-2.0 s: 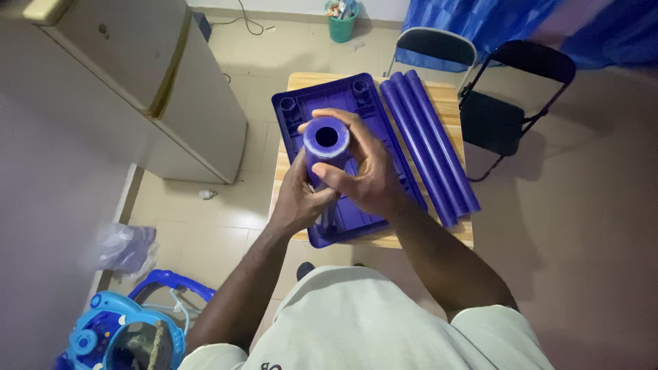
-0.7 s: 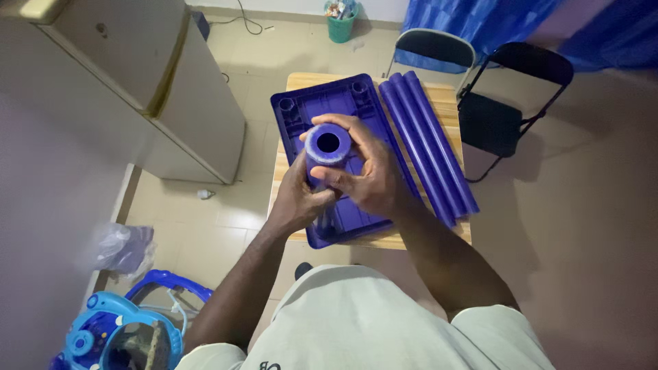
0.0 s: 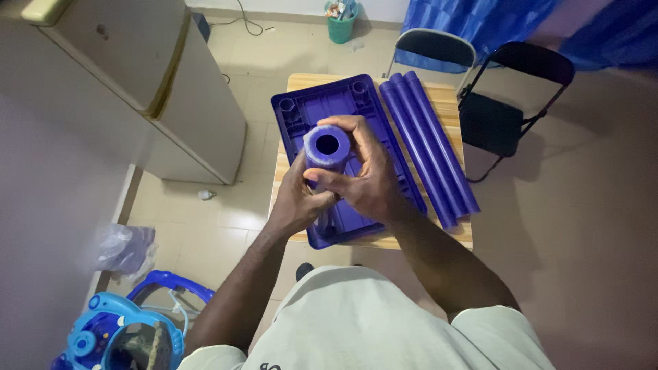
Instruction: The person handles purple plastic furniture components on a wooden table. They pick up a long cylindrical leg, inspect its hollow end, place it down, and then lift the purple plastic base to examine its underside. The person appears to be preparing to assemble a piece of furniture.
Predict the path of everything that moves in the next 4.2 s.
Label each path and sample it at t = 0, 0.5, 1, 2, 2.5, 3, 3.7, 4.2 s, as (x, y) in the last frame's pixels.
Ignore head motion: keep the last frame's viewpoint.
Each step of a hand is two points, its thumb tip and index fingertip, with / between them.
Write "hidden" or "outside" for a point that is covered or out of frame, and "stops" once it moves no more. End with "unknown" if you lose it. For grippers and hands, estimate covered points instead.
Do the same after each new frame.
purple cylindrical plastic leg: (326, 165) (325, 166) (326, 167) (331, 170) (337, 173) (324, 165) stops
left hand: (340, 189)/(329, 142) (343, 189)/(330, 142) (339, 191)/(332, 147) (340, 194)/(336, 161) (348, 196)/(345, 163) (338, 190)/(327, 155) (337, 190)/(330, 146) (341, 187)/(329, 149)
right hand: (308, 175)/(322, 124) (316, 178)/(314, 127) (307, 180)/(312, 125) (318, 181)/(313, 138) (328, 188)/(315, 148) (300, 169)/(309, 128) (307, 175)/(315, 123) (299, 177)/(317, 122)

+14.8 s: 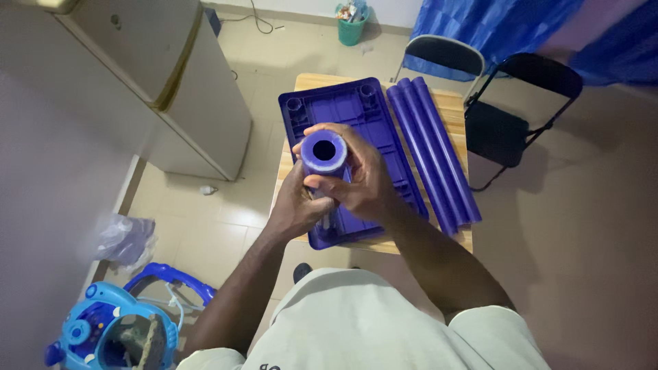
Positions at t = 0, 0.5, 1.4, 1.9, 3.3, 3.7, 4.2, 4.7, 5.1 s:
purple cylindrical plastic leg: (324, 173) (332, 174) (339, 161) (335, 158) (332, 164) stops
left hand: (335, 196)/(332, 161) (341, 196)/(334, 154) (351, 191)/(343, 161) (341, 189)/(336, 143) (341, 189)/(336, 144) (340, 189)/(335, 144) (341, 187)/(334, 145) (341, 189)/(338, 145) (342, 190)/(338, 149)
right hand: (308, 184)/(312, 133) (315, 182)/(316, 135) (331, 177)/(315, 136) (325, 164)/(322, 111) (320, 178)/(328, 123) (320, 178)/(325, 127) (313, 174)/(329, 120) (316, 173)/(338, 122) (321, 173)/(339, 120)

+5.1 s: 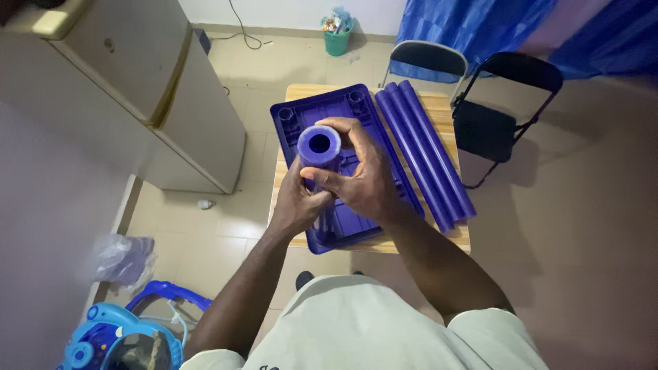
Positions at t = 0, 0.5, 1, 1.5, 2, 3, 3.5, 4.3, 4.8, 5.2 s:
right hand: (306, 175)/(320, 123) (310, 180)/(318, 125) (309, 179)/(311, 126) (314, 177)/(310, 133) (316, 175)/(309, 121) (306, 173)/(322, 120) (304, 172)/(324, 125) (308, 175)/(327, 126) (309, 179)/(323, 130) (312, 182)/(325, 131)

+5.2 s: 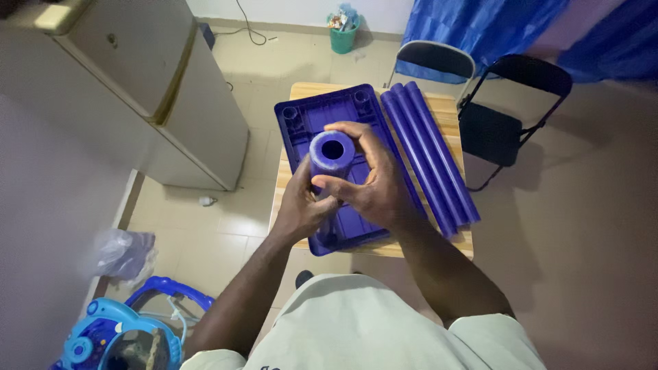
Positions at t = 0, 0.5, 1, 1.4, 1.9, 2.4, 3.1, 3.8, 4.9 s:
right hand: (319, 184)/(332, 133) (317, 186)/(330, 133) (313, 185)/(333, 129) (315, 181)/(335, 131) (318, 186)/(336, 133) (316, 187)/(326, 132) (316, 191)/(328, 128) (314, 184)/(337, 132) (320, 179)/(347, 124)

